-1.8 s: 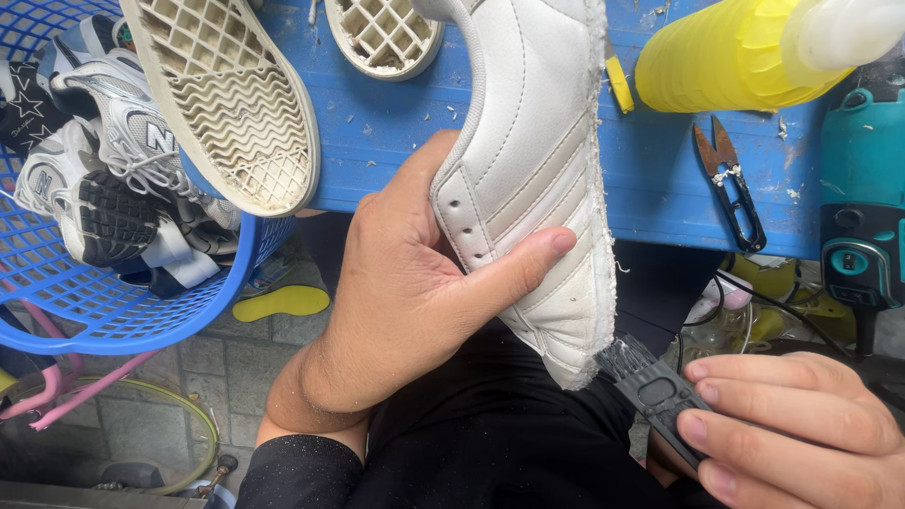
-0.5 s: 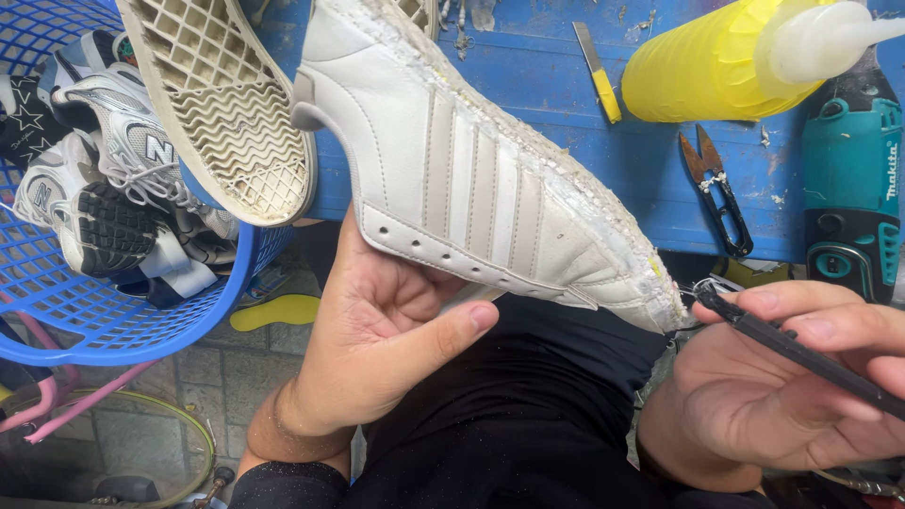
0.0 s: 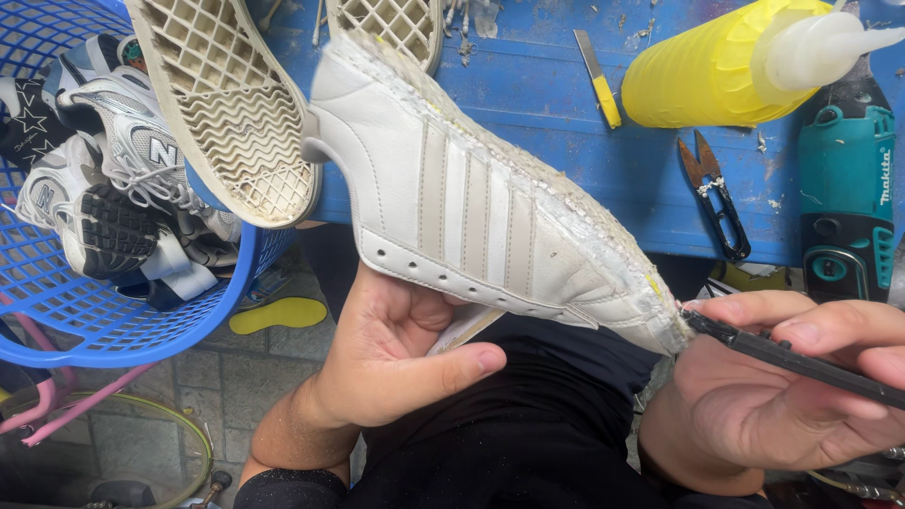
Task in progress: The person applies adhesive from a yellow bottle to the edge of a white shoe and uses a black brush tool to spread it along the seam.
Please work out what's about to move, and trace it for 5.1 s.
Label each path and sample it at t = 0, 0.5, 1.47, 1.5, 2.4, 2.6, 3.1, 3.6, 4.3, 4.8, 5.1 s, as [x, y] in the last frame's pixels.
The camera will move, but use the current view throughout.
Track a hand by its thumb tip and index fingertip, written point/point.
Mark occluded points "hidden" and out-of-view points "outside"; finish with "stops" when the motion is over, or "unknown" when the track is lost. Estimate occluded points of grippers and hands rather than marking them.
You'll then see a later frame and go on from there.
white striped shoe upper: [474, 205] [443, 200] [449, 208] [449, 208] [428, 201] [403, 199] [380, 193] [391, 193] [378, 187] [386, 194] [394, 189]
black brush tool: [799, 363] [772, 380] [675, 408] [675, 408] [764, 315] [711, 224] [758, 225] [738, 254] [739, 250] [734, 266] [734, 266]
left hand: [482, 361]/[445, 197] [504, 338]/[508, 252] [494, 365]/[504, 263] [495, 364]/[504, 263] [483, 361]/[470, 233] [469, 363]/[448, 228] [448, 353]/[421, 227] [457, 355]/[424, 223] [448, 349]/[407, 218] [454, 361]/[425, 232] [457, 351]/[458, 269]
right hand: [863, 413]/[877, 345] [804, 405]/[831, 354] [702, 478]/[737, 434] [703, 477]/[736, 435] [753, 309]/[788, 291] [751, 233]/[714, 215] [800, 240]/[770, 218] [779, 285]/[744, 270] [758, 274]/[730, 287] [610, 158]/[651, 96] [597, 142]/[612, 122]

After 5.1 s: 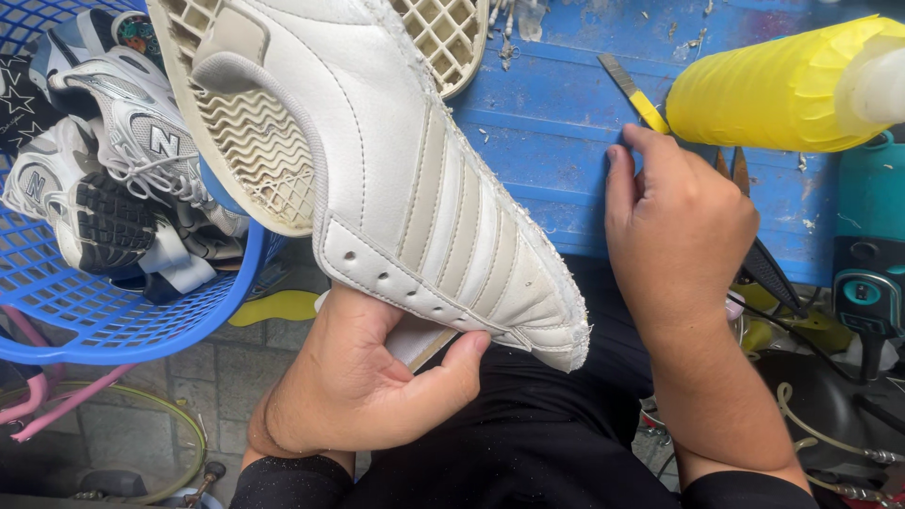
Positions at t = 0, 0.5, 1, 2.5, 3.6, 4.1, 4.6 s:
white striped shoe upper: [420, 184] [426, 185] [437, 189] [446, 192] stops
narrow blade with yellow handle: [635, 96] [595, 129] [657, 351] [611, 356] hidden hidden hidden
left hand: [478, 348]/[483, 265] [478, 345]/[476, 249] [484, 348]/[477, 252] [495, 353]/[496, 261] [502, 353]/[506, 258] [496, 356]/[507, 261] [495, 352]/[500, 255]
right hand: [614, 144]/[630, 125] [608, 136]/[617, 135] [660, 326]/[686, 325] [614, 356]/[631, 327] [613, 369]/[578, 323] [606, 339]/[587, 312] [606, 354]/[594, 324]

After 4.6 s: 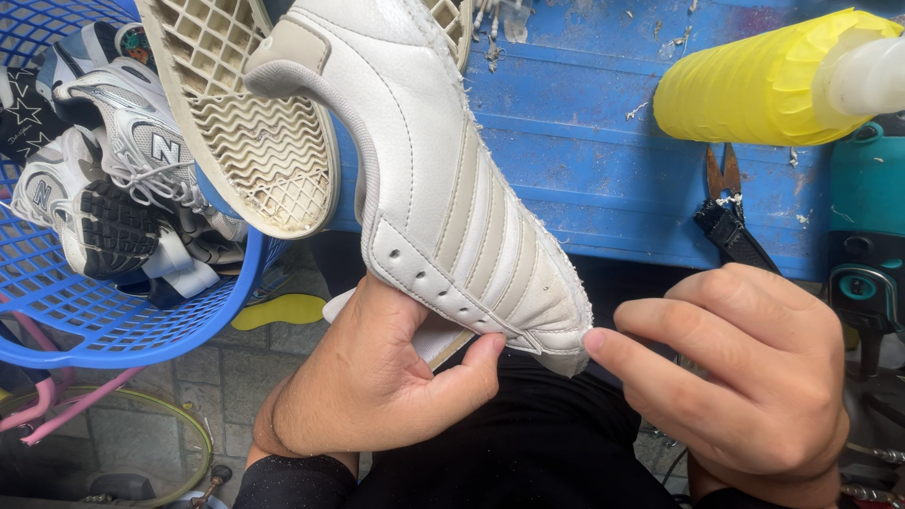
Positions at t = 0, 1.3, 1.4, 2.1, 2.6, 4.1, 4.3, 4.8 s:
white striped shoe upper: [448, 191] [444, 184] [442, 184] [434, 179] [442, 161] [395, 153] [397, 146] [452, 127]
black brush tool: [738, 243] [738, 243] [738, 243] [760, 245] [889, 281] [721, 182] hidden hidden
yellow squeeze bottle: [771, 82] [771, 82] [771, 82] [771, 82] [771, 82] [780, 80] [896, 141] outside
left hand: [495, 351]/[500, 253] [492, 345]/[484, 240] [491, 345]/[482, 237] [475, 351]/[483, 268] [489, 328]/[486, 233] [513, 346]/[525, 281] [517, 335]/[537, 268] [542, 322]/[574, 266]
right hand: [607, 354]/[595, 324] [743, 242]/[747, 229] [734, 223]/[734, 210] [734, 253]/[757, 239] outside/[894, 247] [816, 106]/[746, 67] outside/[865, 112] outside

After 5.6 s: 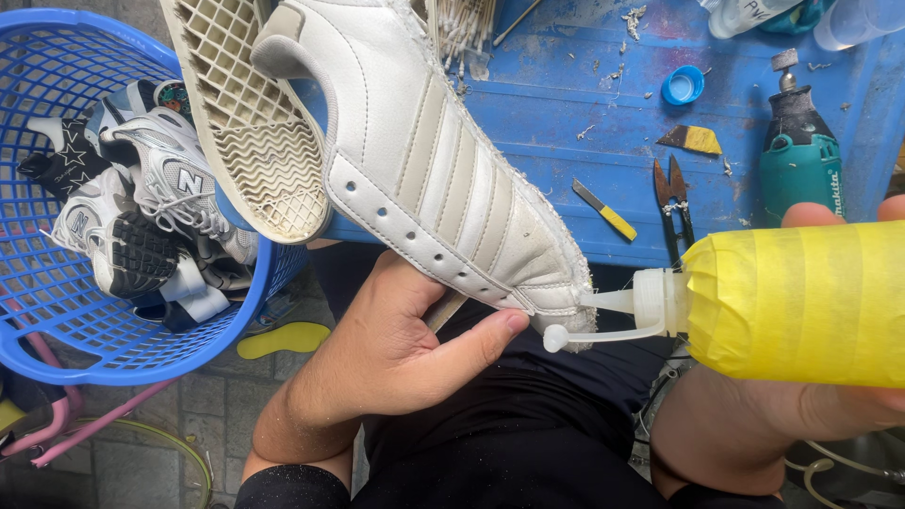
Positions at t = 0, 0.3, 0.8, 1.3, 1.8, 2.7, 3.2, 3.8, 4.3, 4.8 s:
white striped shoe upper: [431, 167] [424, 164] [417, 159] [414, 152] [409, 154] [324, 178] [366, 168] [389, 183] [409, 186] [422, 189]
black brush tool: hidden hidden hidden hidden hidden [672, 179] [674, 173] [777, 286] [796, 304] [730, 372]
yellow squeeze bottle: [789, 301] [787, 315] [783, 326] [786, 337] [790, 338] [680, 116] [674, 83] [649, 93] stops
left hand: [513, 323]/[528, 280] [509, 320]/[524, 277] [509, 312]/[527, 268] [508, 307]/[522, 256] [508, 300]/[519, 250] [444, 332]/[433, 238] [473, 330]/[482, 271] [481, 334]/[495, 285] [501, 336]/[515, 295] [506, 338]/[518, 300]
right hand: outside/[886, 256] [904, 394]/[885, 259] outside/[887, 265] [895, 413]/[883, 278] [882, 415]/[867, 267] [708, 118]/[653, 81] [713, 115]/[642, 97] [751, 320]/[735, 272] outside/[867, 275] [770, 400]/[814, 364]

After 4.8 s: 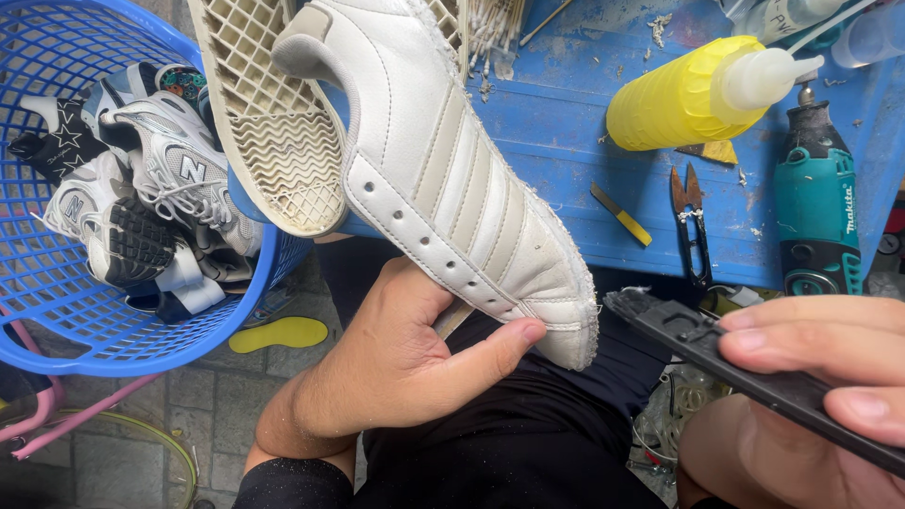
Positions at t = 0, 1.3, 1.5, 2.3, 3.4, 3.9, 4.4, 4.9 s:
white striped shoe upper: [450, 181] [460, 180] [461, 173] [460, 164] [465, 163] [463, 162] [477, 161] [490, 164]
black brush tool: [749, 375] [725, 403] [729, 403] [760, 370] [722, 417] [716, 419] [779, 355] [780, 391]
left hand: [530, 334]/[543, 296] [540, 335]/[554, 291] [540, 327]/[552, 287] [549, 315]/[555, 275] [555, 307]/[560, 266] [559, 300]/[567, 247] [579, 297]/[559, 262] [609, 298]/[568, 260]
right hand: [790, 403]/[836, 367] [727, 417]/[794, 401] [716, 406]/[793, 401] [753, 363]/[851, 345] [719, 418]/[789, 413] [745, 412]/[780, 383] [814, 367]/[855, 320] [790, 393]/[858, 366]

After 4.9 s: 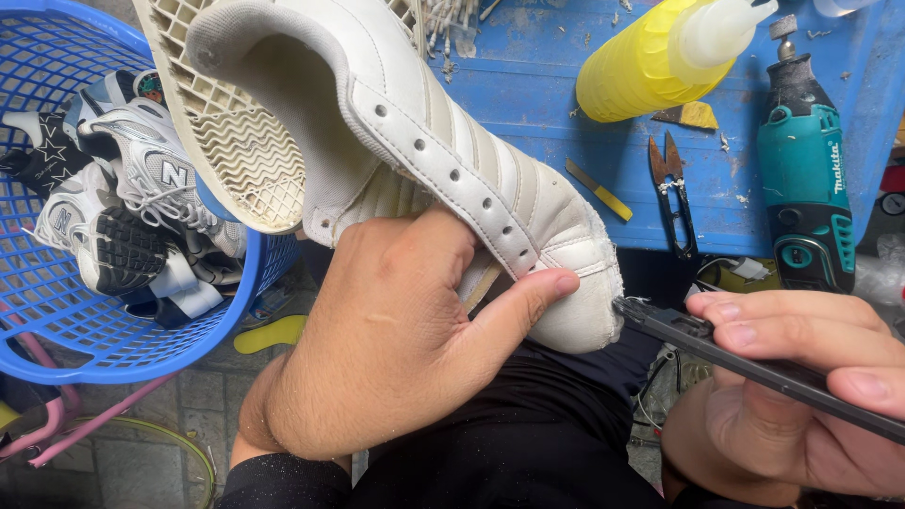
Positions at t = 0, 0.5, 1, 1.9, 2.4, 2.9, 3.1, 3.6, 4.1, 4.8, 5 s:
white striped shoe upper: [438, 156] [441, 159] [438, 152] [442, 147] [454, 141] [458, 131] [458, 131] [458, 136] [506, 265] [541, 353] [558, 341]
black brush tool: [764, 372] [756, 412] [750, 412] [745, 426] [732, 416] [711, 415] [697, 414] [681, 416] [761, 458] [841, 420] [848, 410]
left hand: [568, 286]/[529, 249] [574, 287]/[524, 257] [565, 279]/[507, 250] [566, 270]/[520, 241] [577, 259]/[520, 233] [585, 247]/[530, 215] [587, 243]/[536, 207] [587, 237]/[545, 190] [548, 314]/[547, 241] [537, 376]/[551, 303] [575, 370]/[577, 289]
right hand: [774, 373]/[843, 341] [754, 418]/[800, 389] [774, 442]/[808, 403] [736, 446]/[776, 397] [726, 419]/[786, 394] [707, 418]/[779, 411] [684, 404]/[767, 427] [662, 409]/[739, 438] [794, 488]/[795, 431] [853, 428]/outside [899, 434]/outside

